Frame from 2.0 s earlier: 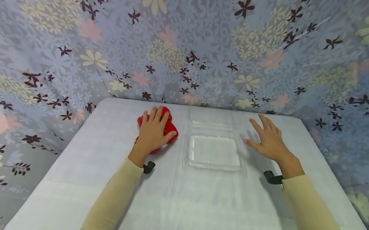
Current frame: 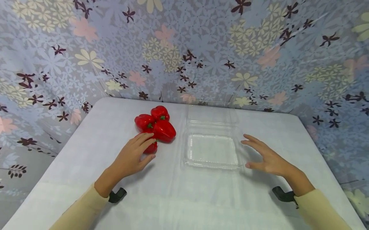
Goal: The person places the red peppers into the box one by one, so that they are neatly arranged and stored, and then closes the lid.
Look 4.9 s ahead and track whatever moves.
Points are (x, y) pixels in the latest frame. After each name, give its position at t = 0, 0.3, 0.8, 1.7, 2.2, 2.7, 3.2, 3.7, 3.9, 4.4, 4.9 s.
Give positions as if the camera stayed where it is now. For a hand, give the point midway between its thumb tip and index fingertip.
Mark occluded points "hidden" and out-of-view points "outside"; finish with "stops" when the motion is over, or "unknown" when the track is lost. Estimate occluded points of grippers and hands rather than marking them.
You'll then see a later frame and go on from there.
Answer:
red bell pepper: (150, 147) (150, 147) (150, 147) (147, 146) (147, 145) (147, 146) (149, 145) (153, 135) (157, 134) (170, 133) (181, 130)
left hand: (161, 148) (160, 148) (157, 146) (153, 145) (154, 145) (153, 145) (154, 143) (160, 135) (163, 133) (177, 132) (188, 129)

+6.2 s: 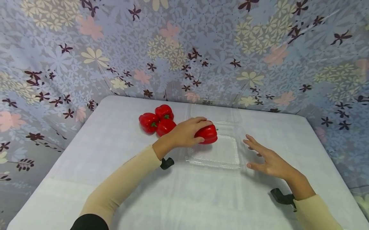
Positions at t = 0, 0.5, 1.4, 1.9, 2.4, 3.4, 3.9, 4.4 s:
red bell pepper: (205, 133) (213, 139) (219, 142) (222, 142) (222, 140) (226, 139) stops
left hand: (212, 132) (219, 136) (225, 139) (227, 140) (228, 139) (232, 137) (234, 138) (232, 135)

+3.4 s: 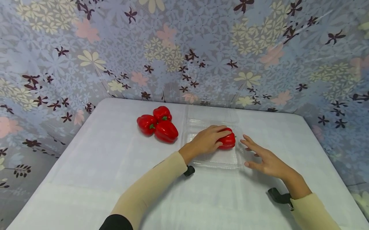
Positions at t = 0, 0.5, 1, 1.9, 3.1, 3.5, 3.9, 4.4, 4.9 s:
left hand: (231, 137) (232, 138) (231, 135) (198, 130) (150, 120) (151, 123) (152, 124) (150, 125) (148, 127)

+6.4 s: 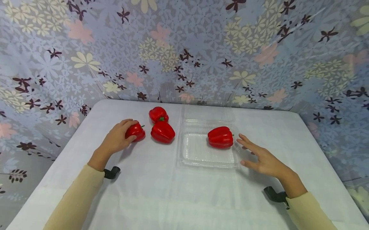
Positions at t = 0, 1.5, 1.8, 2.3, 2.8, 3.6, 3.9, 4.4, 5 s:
red bell pepper: (135, 132) (136, 126) (142, 128) (169, 135) (192, 143) (212, 149) (216, 151) (223, 152) (225, 153)
left hand: (141, 130) (142, 123) (148, 125) (174, 133) (197, 141) (219, 147) (222, 147) (228, 149) (230, 152)

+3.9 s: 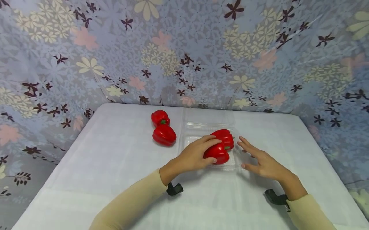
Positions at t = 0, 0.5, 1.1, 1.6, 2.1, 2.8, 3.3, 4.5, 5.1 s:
red bell pepper: (216, 153) (223, 154) stops
left hand: (223, 150) (228, 151) (231, 154) (230, 154) (229, 153) (196, 147) (180, 141) (174, 140) (172, 140)

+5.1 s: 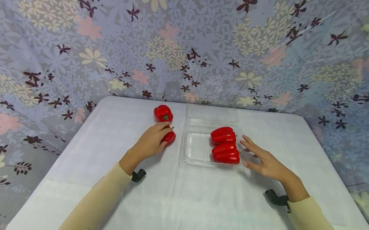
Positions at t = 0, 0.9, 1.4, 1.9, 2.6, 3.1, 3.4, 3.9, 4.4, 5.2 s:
red bell pepper: (166, 136) (165, 136) (164, 136) (164, 136) (166, 134) (172, 130) (177, 129) (186, 130) (192, 131) (192, 131)
left hand: (174, 136) (172, 137) (171, 137) (170, 137) (172, 135) (179, 132) (184, 131) (195, 132) (200, 133) (200, 133)

